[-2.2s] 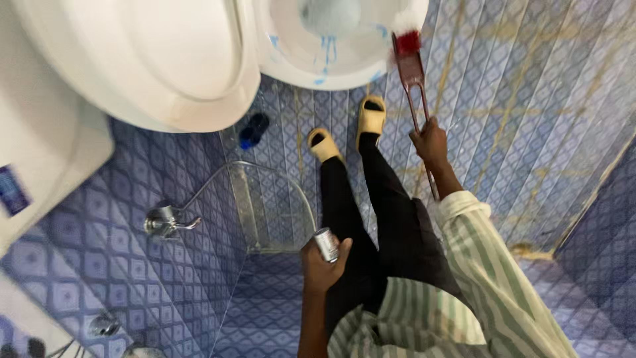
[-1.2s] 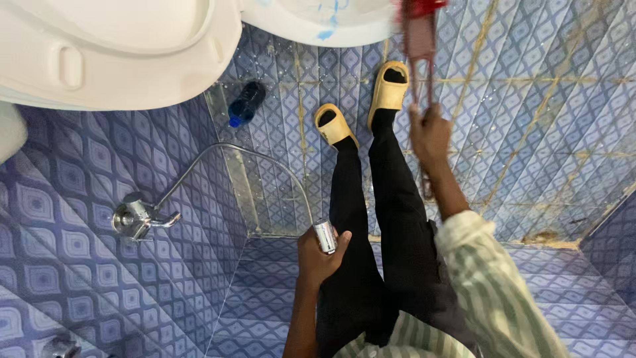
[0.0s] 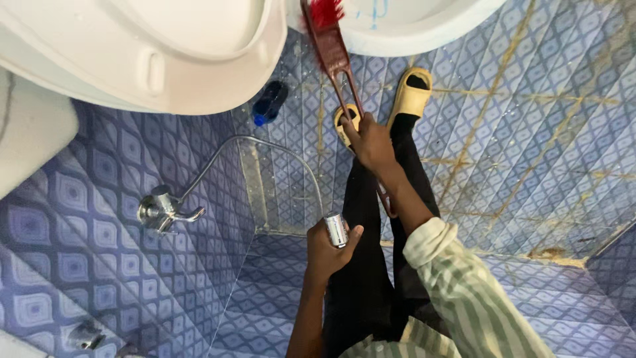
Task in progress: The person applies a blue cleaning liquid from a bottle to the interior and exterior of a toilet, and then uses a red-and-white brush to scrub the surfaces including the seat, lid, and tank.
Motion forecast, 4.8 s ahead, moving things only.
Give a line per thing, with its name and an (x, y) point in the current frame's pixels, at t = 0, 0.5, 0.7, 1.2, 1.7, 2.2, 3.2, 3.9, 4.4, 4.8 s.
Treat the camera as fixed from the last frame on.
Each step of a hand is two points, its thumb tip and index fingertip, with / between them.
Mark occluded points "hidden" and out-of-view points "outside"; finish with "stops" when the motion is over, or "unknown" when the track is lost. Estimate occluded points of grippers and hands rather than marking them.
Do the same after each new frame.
red-and-white toilet brush: (348, 97) (324, 86) (306, 81) (312, 81) (312, 72) (359, 73) (364, 57) (342, 69) (395, 72) (380, 50)
chrome bidet sprayer with hose: (336, 232) (331, 234) (332, 235) (314, 233) (303, 232) (306, 234) (306, 229) (308, 232) (306, 225) (307, 223)
left hand: (361, 227)/(345, 233) (358, 229)/(340, 237) (356, 228)/(339, 233) (337, 226)/(324, 235) (329, 223)/(317, 236) (329, 225)/(320, 235) (330, 220)/(326, 226) (332, 220)/(324, 232) stops
right hand: (344, 122)/(363, 131) (308, 85)/(330, 88) (291, 100)/(311, 97) (306, 117)/(321, 105) (309, 124)/(321, 116) (350, 122)/(363, 97) (354, 70)/(357, 51) (334, 92)/(346, 64) (403, 105)/(404, 65) (376, 73)/(392, 69)

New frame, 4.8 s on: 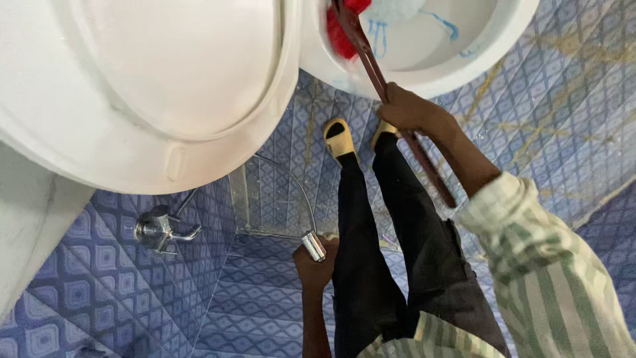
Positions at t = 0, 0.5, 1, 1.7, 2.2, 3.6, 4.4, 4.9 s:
red-and-white toilet brush: (383, 92) (449, 99) (518, 98) (532, 88) (510, 108) outside outside outside
chrome bidet sprayer with hose: (313, 248) (318, 249) (317, 249) (334, 250) (335, 240) (455, 208) (448, 211) (440, 209)
left hand: (335, 242)/(325, 258) (339, 238)/(330, 251) (339, 240)/(330, 251) (356, 242)/(345, 253) (359, 232)/(346, 247) (474, 189)/(464, 200) (459, 193)/(446, 202) (450, 190)/(439, 200)
right hand: (379, 113)/(391, 108) (443, 117)/(453, 101) (522, 120)/(535, 114) (537, 100)/(549, 91) (510, 127)/(546, 111) outside outside outside

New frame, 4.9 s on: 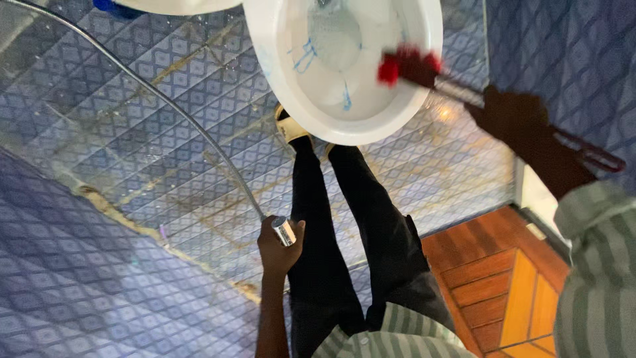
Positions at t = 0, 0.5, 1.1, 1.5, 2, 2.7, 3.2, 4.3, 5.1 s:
red-and-white toilet brush: (482, 101) (488, 96) (463, 123) (444, 115) (362, 132) (397, 125) (379, 132) (351, 119) (340, 128)
chrome bidet sprayer with hose: (283, 232) (276, 227) (283, 225) (285, 225) (287, 225) (285, 220) (279, 219) (269, 221) (271, 224)
left hand: (303, 221)/(287, 224) (295, 219)/(278, 220) (302, 216)/(285, 218) (305, 214)/(288, 216) (305, 214)/(288, 217) (304, 211)/(287, 212) (298, 209)/(281, 209) (290, 213)/(274, 214) (291, 219)/(274, 216)
right hand: (465, 106)/(491, 100) (475, 102)/(501, 94) (453, 116)/(479, 106) (421, 135)/(446, 132) (347, 140)/(368, 137) (399, 138)/(403, 119) (384, 148)/(384, 134) (355, 144)/(352, 145) (333, 157)/(336, 147)

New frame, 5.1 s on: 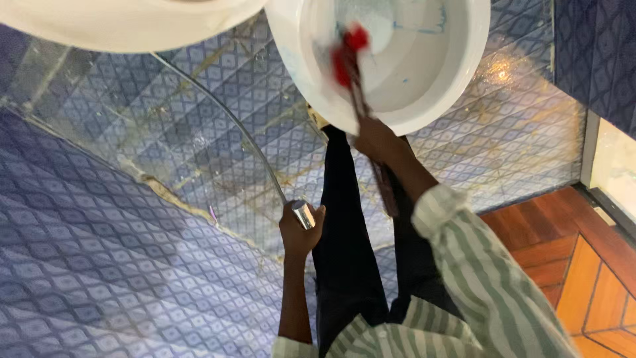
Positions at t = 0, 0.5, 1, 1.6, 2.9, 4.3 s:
red-and-white toilet brush: (365, 114) (354, 109) (421, 116) (444, 93) (422, 120) (390, 80)
right hand: (359, 145)/(362, 134) (354, 145)/(358, 129) (416, 124)/(430, 97) (437, 95)/(448, 61) (411, 129)/(415, 132) (381, 74)/(385, 85)

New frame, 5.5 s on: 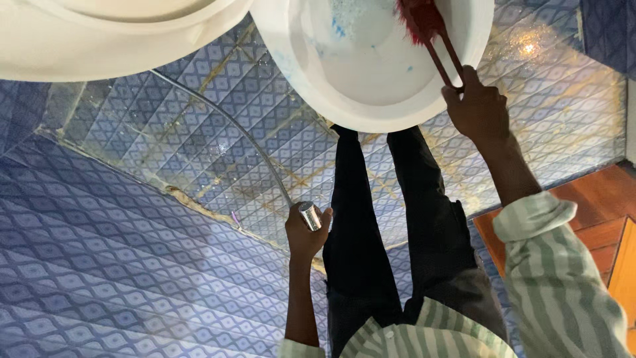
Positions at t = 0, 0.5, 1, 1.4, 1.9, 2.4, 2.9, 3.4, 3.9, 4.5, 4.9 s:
red-and-white toilet brush: (455, 75) (355, 77) (369, 87) (416, 84) (363, 70) (377, 110) (493, 47) (437, 94) (475, 37) (504, 84) (484, 77)
chrome bidet sprayer with hose: (309, 217) (314, 221) (318, 221) (321, 218) (323, 214) (325, 215) (325, 217) (328, 218) (321, 218) (357, 197) (361, 184)
left hand: (330, 211)/(314, 210) (334, 211)/(317, 211) (338, 213)/(323, 211) (341, 208)/(321, 207) (341, 210)/(322, 207) (344, 209)/(326, 207) (345, 211)/(327, 208) (345, 210)/(329, 210) (340, 210)/(324, 211) (380, 196)/(358, 202) (373, 190)/(360, 180)
right hand: (445, 90)/(462, 74) (353, 91)/(355, 82) (367, 102)/(366, 75) (427, 85)/(435, 55) (372, 111)/(381, 87) (404, 110)/(416, 85) (438, 104)/(453, 78) (432, 101)/(442, 72) (478, 59)/(486, 27) (490, 115)/(504, 115) (457, 102)/(463, 108)

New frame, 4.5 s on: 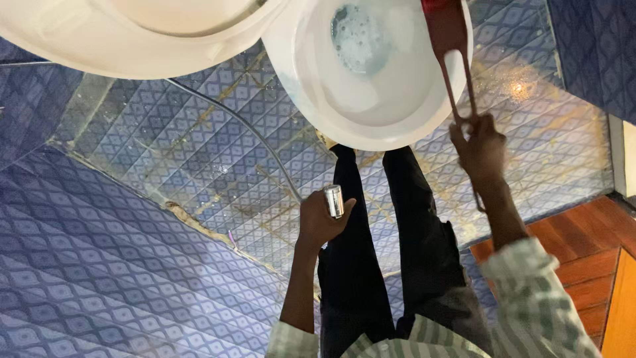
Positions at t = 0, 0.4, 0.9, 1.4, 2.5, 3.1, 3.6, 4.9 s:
red-and-white toilet brush: (462, 94) (443, 88) (408, 109) (406, 103) (426, 102) (371, 132) (464, 80) (535, 216)
chrome bidet sprayer with hose: (333, 202) (337, 190) (339, 200) (353, 199) (342, 201) (335, 208) (344, 210) (347, 217)
left hand: (354, 200)/(334, 207) (348, 195)/(336, 186) (349, 206)/(339, 201) (357, 208)/(350, 197) (351, 209)/(341, 201) (343, 213)/(336, 205) (353, 217)/(344, 210) (359, 231)/(346, 227)
right hand: (453, 122)/(465, 122) (421, 111)/(428, 117) (400, 125)/(405, 129) (392, 127)/(403, 127) (423, 126)/(437, 119) (383, 152)/(380, 144) (466, 97)/(474, 63) (537, 258)/(505, 220)

